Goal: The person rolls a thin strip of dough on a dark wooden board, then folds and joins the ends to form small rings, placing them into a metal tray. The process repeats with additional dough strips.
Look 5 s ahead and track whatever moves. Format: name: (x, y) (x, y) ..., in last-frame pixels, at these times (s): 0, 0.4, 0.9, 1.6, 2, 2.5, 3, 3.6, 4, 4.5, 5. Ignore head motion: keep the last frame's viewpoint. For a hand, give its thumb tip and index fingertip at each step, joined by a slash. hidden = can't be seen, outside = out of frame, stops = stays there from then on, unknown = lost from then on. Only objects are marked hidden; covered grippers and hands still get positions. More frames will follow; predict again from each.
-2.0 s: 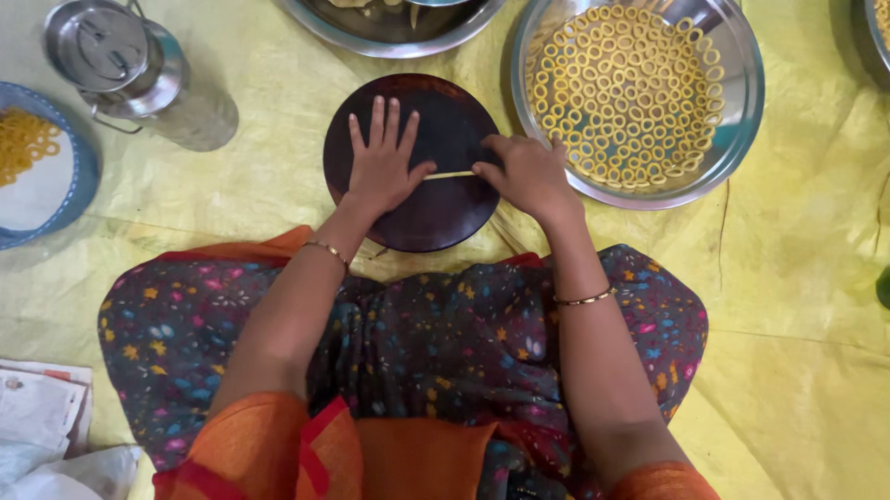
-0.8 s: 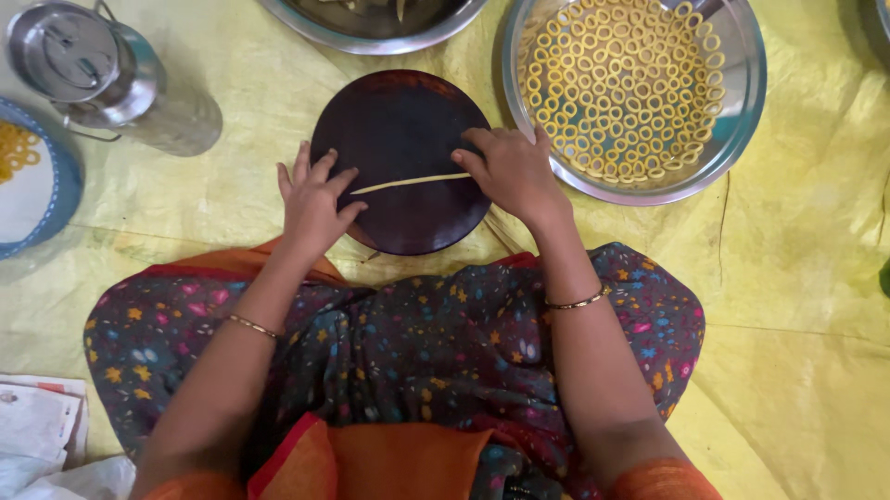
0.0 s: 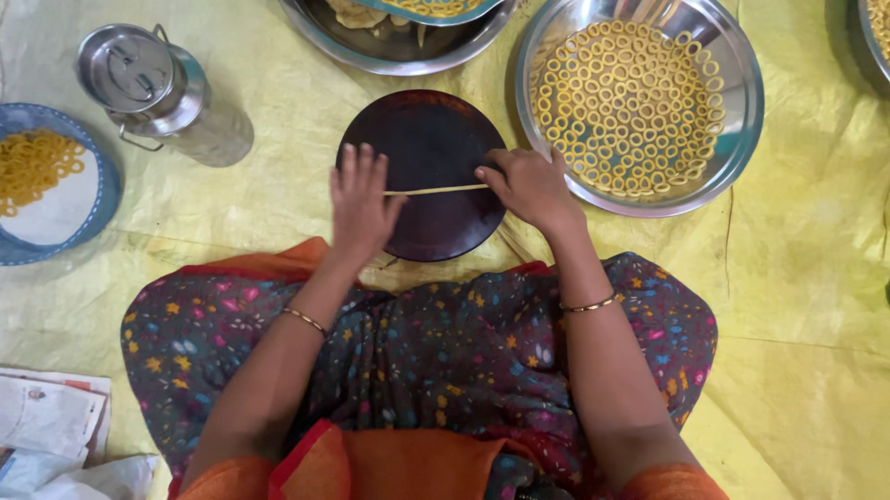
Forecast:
thin yellow dough strip: (421, 192) (432, 169) (431, 201) (419, 197) (423, 202) (422, 199) (418, 184) (419, 202) (420, 197) (420, 203) (416, 185)
left hand: (403, 196)/(380, 158) (423, 150)/(399, 108) (431, 225)/(420, 169) (405, 222)/(359, 181) (404, 249)/(364, 203) (411, 234)/(369, 192) (414, 209)/(373, 161) (424, 204)/(410, 149) (429, 187)/(412, 132) (464, 214)/(453, 160) (463, 172)/(448, 120)
right hand: (480, 170)/(488, 162) (478, 170)/(489, 157) (477, 171)/(489, 155) (478, 183)/(489, 163) (482, 188)/(493, 168) (481, 192)/(491, 169) (477, 186)/(487, 163) (478, 179)/(488, 159) (475, 181)/(488, 157) (515, 144)/(524, 128) (501, 150)/(511, 143)

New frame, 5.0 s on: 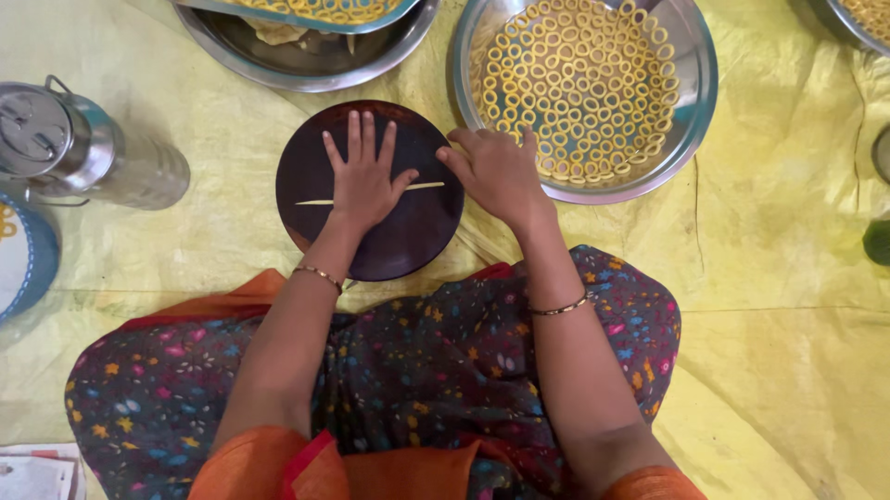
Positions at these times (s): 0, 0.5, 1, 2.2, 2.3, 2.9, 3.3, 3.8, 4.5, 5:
thin yellow dough strip: (370, 194) (380, 194) (384, 216) (378, 193) (372, 194) (379, 186) (381, 184) (380, 184) (378, 184) (379, 195)
left hand: (417, 173)/(391, 122) (434, 181)/(408, 127) (471, 232)/(459, 174) (479, 165)/(463, 116) (463, 166)/(440, 111) (335, 230)/(289, 191) (347, 231)/(304, 190) (341, 221)/(296, 186) (351, 223)/(311, 177) (373, 224)/(323, 180)
right hand: (440, 151)/(453, 139) (446, 146)/(459, 131) (455, 135)/(469, 121) (458, 135)/(465, 123) (459, 136)/(465, 122) (440, 177)/(455, 160) (436, 188)/(449, 168) (434, 192)/(445, 168) stops

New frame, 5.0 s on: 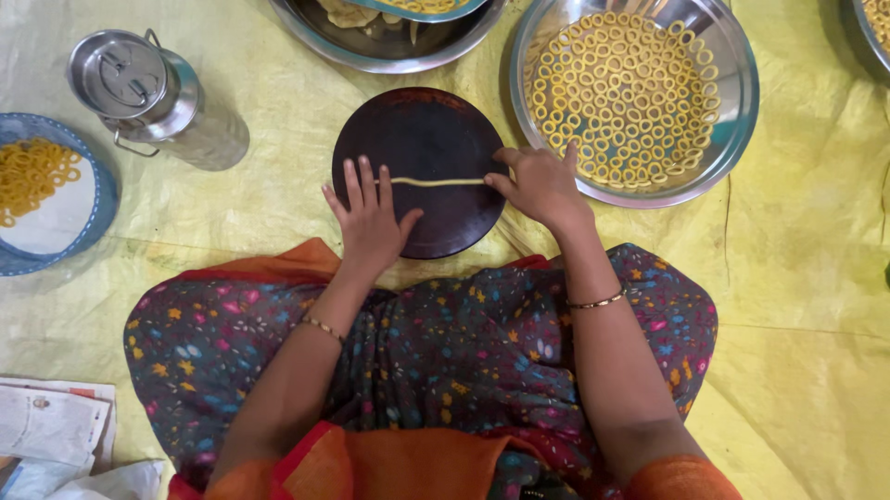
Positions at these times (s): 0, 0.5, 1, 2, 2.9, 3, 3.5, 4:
left hand: (422, 211)/(382, 164) (441, 252)/(403, 199) (434, 241)/(398, 189) (420, 233)/(380, 181) (451, 181)/(410, 134) (466, 199)/(428, 148) (473, 193)/(430, 146) (496, 211)/(480, 157)
right hand: (487, 179)/(499, 157) (490, 173)/(501, 153) (491, 172)/(503, 149) (493, 169)/(504, 146) (569, 100)/(589, 74) (615, 84)/(631, 54) (810, 116)/(773, 86) (664, 84)/(669, 57)

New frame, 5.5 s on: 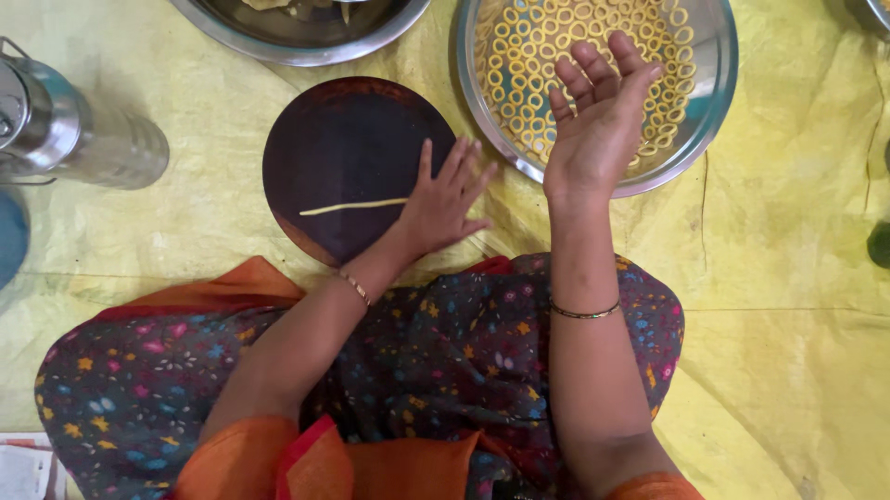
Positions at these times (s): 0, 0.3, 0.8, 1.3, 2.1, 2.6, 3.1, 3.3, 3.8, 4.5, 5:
thin yellow dough strip: (378, 204) (377, 191) (385, 203) (382, 193) (374, 189) (374, 223) (376, 209) (376, 231) (376, 180) (379, 197) (378, 224)
left hand: (492, 225)/(492, 164) (497, 179)/(483, 118) (473, 220)/(466, 160) (453, 158)/(433, 97) (426, 154)/(405, 97) (430, 248)/(422, 189) (419, 216)/(408, 158) (419, 267)/(416, 208) (400, 173)/(380, 116) (366, 182)/(339, 122) (383, 247)/(379, 185)
right hand: (659, 71)/(614, 37) (639, 66)/(598, 36) (626, 65)/(584, 37) (740, 72)/(703, 43) (585, 68)/(582, 49) (538, 72)/(530, 51) (548, 68)/(568, 44) (516, 73)/(540, 45) (527, 78)/(550, 50) (512, 80)/(525, 53) (501, 88)/(511, 59)

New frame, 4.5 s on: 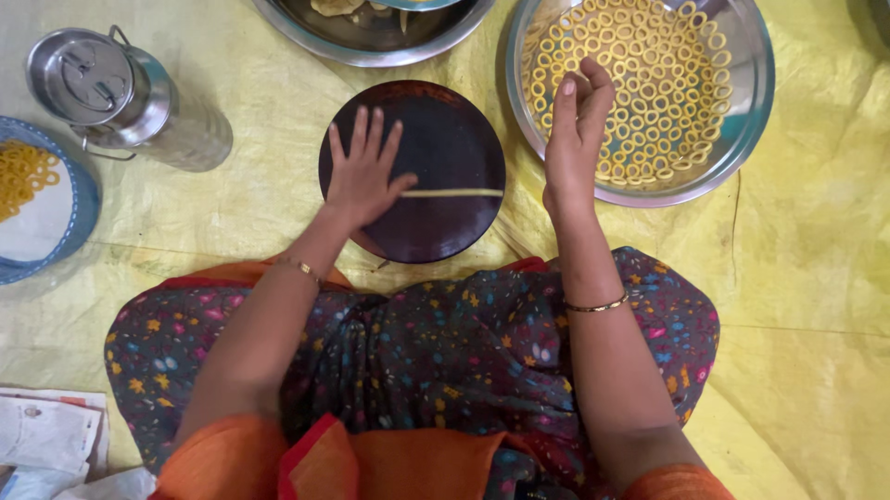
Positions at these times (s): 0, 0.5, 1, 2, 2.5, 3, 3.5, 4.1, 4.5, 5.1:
thin yellow dough strip: (426, 193) (424, 218) (427, 166) (421, 178) (419, 174) (426, 193) (434, 199) (426, 186) (419, 167) (426, 193)
left hand: (415, 177)/(395, 120) (426, 240)/(428, 181) (437, 145)/(416, 86) (461, 194)/(442, 133) (478, 142)/(455, 87) (501, 175)/(476, 120) (523, 203)/(499, 148) (515, 180)/(494, 128) (508, 134)/(481, 84) (424, 246)/(420, 217)
right hand: (570, 83)/(582, 61) (560, 90)/(569, 66) (711, 65)/(704, 43) (658, 73)/(628, 47) (663, 75)/(639, 49) (700, 77)/(651, 42) (741, 76)/(690, 49) (670, 66)/(637, 42) (655, 59)/(629, 42) (605, 69)/(590, 63)

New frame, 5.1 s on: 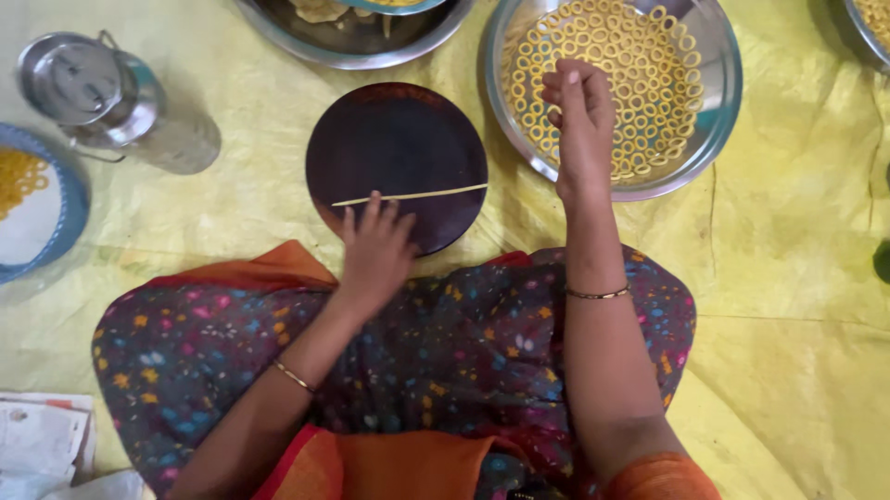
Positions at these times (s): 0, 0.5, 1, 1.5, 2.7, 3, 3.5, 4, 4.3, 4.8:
thin yellow dough strip: (410, 196) (397, 196) (393, 194) (395, 197) (398, 190) (395, 177) (399, 205) (395, 179) (396, 188) (394, 168)
left hand: (410, 247)/(405, 219) (334, 209)/(331, 193) (315, 198)/(317, 191) (378, 202)/(346, 157) (423, 191)/(402, 135) (412, 162)/(386, 108) (375, 247)/(327, 201) (361, 145)/(317, 102) (384, 197)/(361, 140) (398, 150)/(367, 94)
right hand: (573, 71)/(560, 67) (491, 128)/(498, 113) (478, 142)/(485, 124) (476, 139)/(484, 118) (462, 152)/(471, 124) (462, 151)/(472, 124) (458, 156)/(469, 129) (461, 157)/(471, 133) (460, 156)/(472, 133) (466, 148)/(478, 124)

